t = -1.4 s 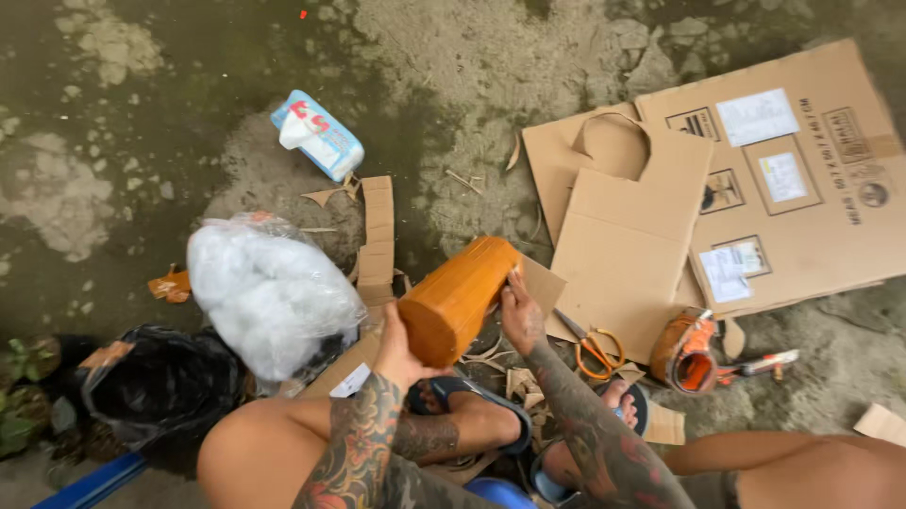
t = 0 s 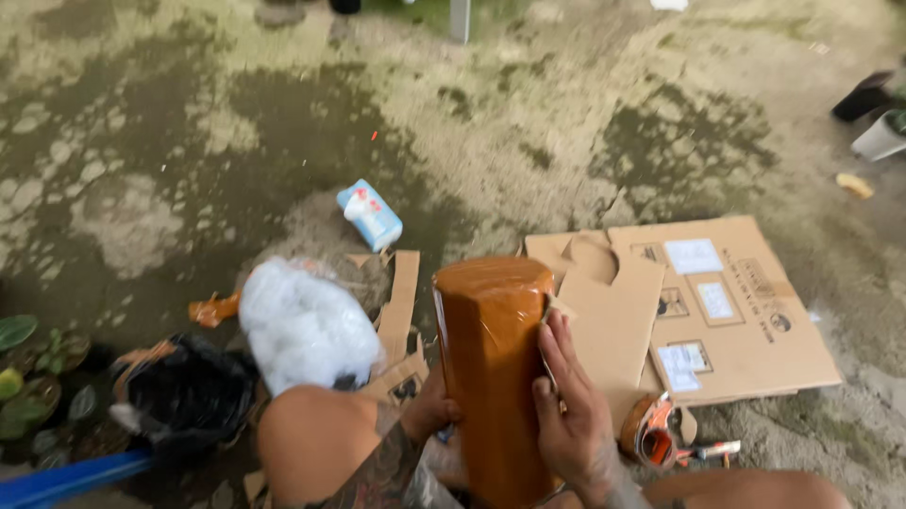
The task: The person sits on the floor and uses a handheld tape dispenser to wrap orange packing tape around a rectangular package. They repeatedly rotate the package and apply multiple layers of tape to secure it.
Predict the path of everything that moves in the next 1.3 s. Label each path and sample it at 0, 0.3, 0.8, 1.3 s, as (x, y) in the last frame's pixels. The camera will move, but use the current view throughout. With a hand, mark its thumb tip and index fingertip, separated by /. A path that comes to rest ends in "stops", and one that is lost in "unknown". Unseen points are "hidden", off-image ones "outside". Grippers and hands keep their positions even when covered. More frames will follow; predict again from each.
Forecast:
orange tape-wrapped package: (495, 375) (529, 437) (512, 431) (478, 330)
small brown cardboard piece: (553, 339) (593, 373) (723, 366) hidden
left hand: (472, 393)/(474, 335) (459, 501)/(473, 379) outside/(463, 403) (494, 373)/(469, 313)
right hand: (552, 391)/(556, 341) (615, 387)/(584, 362) (565, 375)/(556, 334) (503, 299)/(496, 303)

